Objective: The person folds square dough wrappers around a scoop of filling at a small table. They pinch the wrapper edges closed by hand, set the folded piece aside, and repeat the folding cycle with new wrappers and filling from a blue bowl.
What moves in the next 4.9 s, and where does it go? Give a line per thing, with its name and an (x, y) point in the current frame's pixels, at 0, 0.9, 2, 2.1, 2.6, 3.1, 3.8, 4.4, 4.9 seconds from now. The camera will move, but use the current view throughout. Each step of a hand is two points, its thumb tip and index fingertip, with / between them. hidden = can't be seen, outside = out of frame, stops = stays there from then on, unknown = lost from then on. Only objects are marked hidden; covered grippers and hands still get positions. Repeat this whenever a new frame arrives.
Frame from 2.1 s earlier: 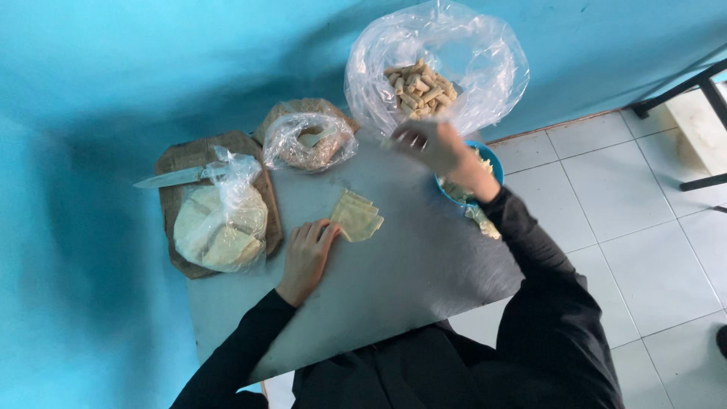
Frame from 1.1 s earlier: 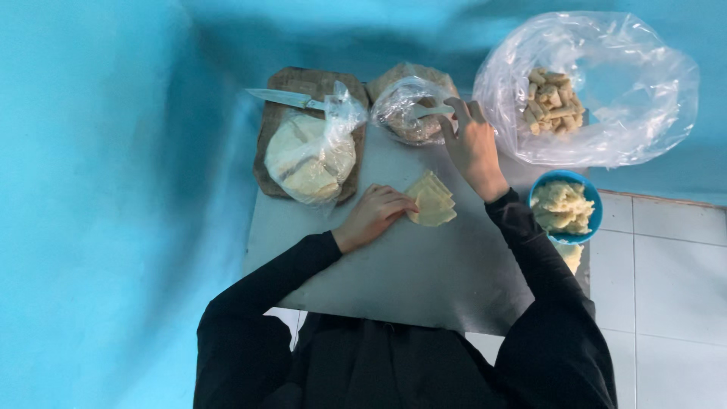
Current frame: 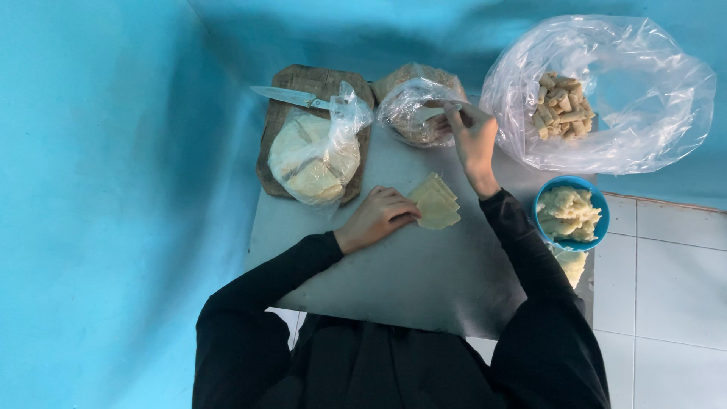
pale plastic spoon: (435, 111) (457, 158) (451, 206) (454, 208) (457, 207) (476, 170) (432, 117) stops
left hand: (411, 223)/(415, 216) (410, 217)/(413, 210) (418, 210)/(412, 205) (416, 211)/(412, 206) (418, 214)/(413, 207) (418, 215)/(417, 209) (420, 214)/(421, 203) (421, 221)/(424, 212) (411, 223)/(422, 212)
right hand: (449, 105)/(437, 104) (499, 154)/(482, 153) (476, 218)/(470, 210) (482, 212)/(471, 206) (493, 205)/(480, 202) (519, 175)/(505, 171) (456, 176)/(459, 168) (456, 221)/(461, 210) (438, 221)/(440, 204)

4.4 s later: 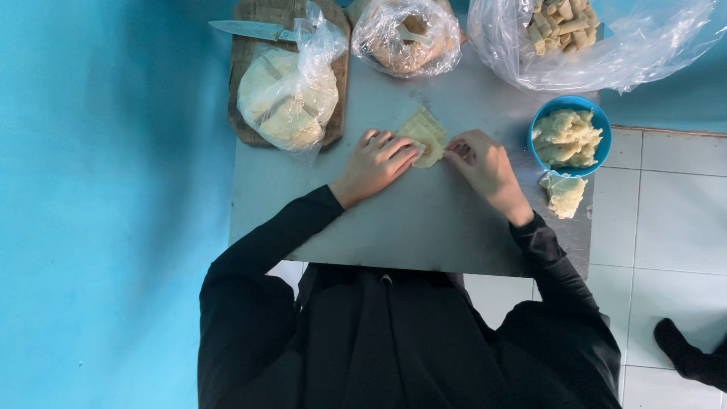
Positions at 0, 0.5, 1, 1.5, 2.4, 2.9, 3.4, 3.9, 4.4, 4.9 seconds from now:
right hand: (448, 157)/(453, 145) (429, 158)/(430, 139) (432, 163)/(429, 150) (434, 165)/(431, 157) (432, 161)/(435, 148) (434, 148)/(438, 139) (437, 148)/(438, 139) (435, 144)/(432, 137) (432, 153)/(428, 141) (431, 151)/(428, 141)

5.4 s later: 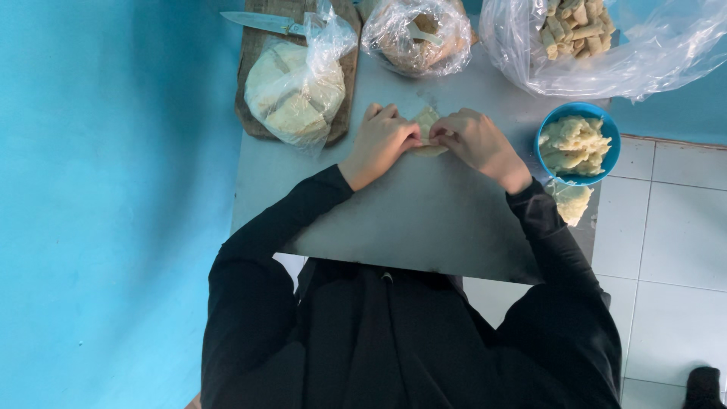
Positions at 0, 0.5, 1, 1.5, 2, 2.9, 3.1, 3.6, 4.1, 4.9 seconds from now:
pale yellow dough wrapper: (426, 132) (426, 134) (423, 135) (428, 134) (427, 129) (421, 123) (422, 119) (421, 114) (421, 104) (529, 116)
left hand: (420, 144)/(413, 142) (418, 149)/(410, 142) (416, 142)/(406, 136) (420, 141)/(419, 135) (422, 140)/(418, 133) (419, 129)/(414, 122) (418, 130)/(415, 114) (414, 133)/(412, 114) (402, 143)/(399, 137) (400, 146)/(416, 135)
right hand: (439, 140)/(435, 133) (439, 141)/(438, 135) (435, 139)/(434, 134) (437, 136)/(435, 129) (440, 139)/(437, 131) (430, 130)/(430, 119) (429, 129)/(428, 119) (438, 124)/(427, 108) (428, 108)/(427, 95) (545, 105)/(533, 103)

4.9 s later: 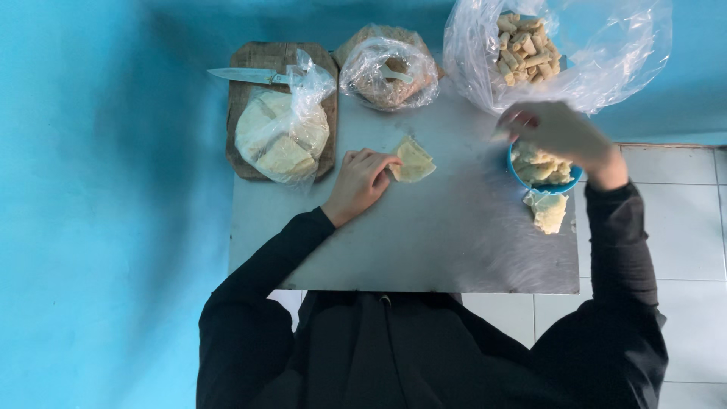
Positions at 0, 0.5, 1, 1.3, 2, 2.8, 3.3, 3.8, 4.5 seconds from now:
pale plastic spoon: (395, 75) (395, 75) (384, 71) (385, 71) (391, 74) (412, 66) (434, 112) (428, 159) (420, 168)
left hand: (385, 175)/(398, 163) (391, 177)/(395, 168) (398, 175)/(396, 167) (397, 173)/(395, 167) stops
right hand: (512, 125)/(501, 125) (445, 95)/(447, 82) (376, 68)/(380, 59) (377, 66)/(381, 56) (396, 63)/(389, 59) (436, 52)/(425, 52) (474, 106)/(462, 106) (458, 156)/(451, 155) (441, 185)/(438, 178)

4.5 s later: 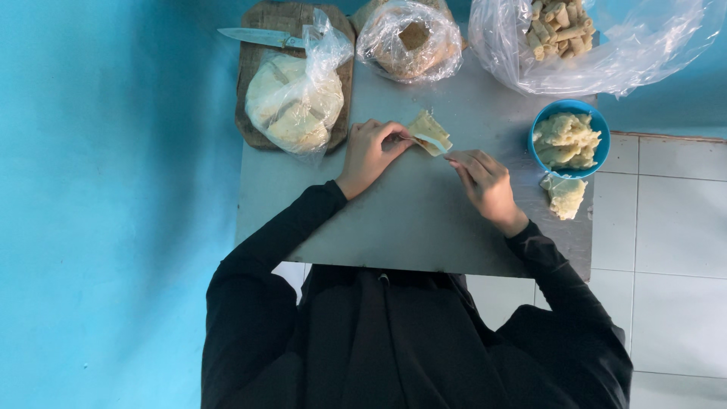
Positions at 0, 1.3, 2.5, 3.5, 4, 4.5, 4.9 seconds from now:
pale plastic spoon: (434, 144) (437, 140) (457, 77) (415, 47) stops
left hand: (411, 144)/(405, 137) (410, 147)/(406, 141) (411, 148)/(409, 140) (414, 153)/(421, 143) (410, 160)/(417, 145) stops
right hand: (454, 163)/(452, 156) (468, 161)/(463, 156) (499, 87)/(490, 84) (451, 151)/(454, 143) (436, 151)/(435, 138) (437, 160)/(427, 145) (437, 161)/(428, 147)

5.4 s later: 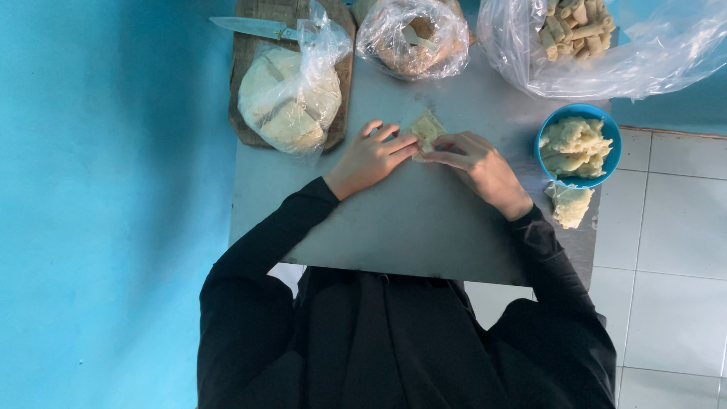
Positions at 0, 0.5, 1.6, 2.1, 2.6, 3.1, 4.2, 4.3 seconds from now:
left hand: (402, 156)/(416, 147) (417, 165)/(408, 150) (415, 152)/(412, 144) (414, 148)/(410, 143) (414, 139)/(414, 133) (415, 135)/(411, 130) (420, 134)/(413, 132) (419, 130)/(415, 128)
right hand: (447, 168)/(428, 155) (436, 150)/(436, 141) (437, 147)/(437, 138) (434, 154)/(434, 141) (439, 137)/(433, 133) (440, 133)/(435, 129) (434, 131)/(434, 128) (435, 129)/(435, 125)

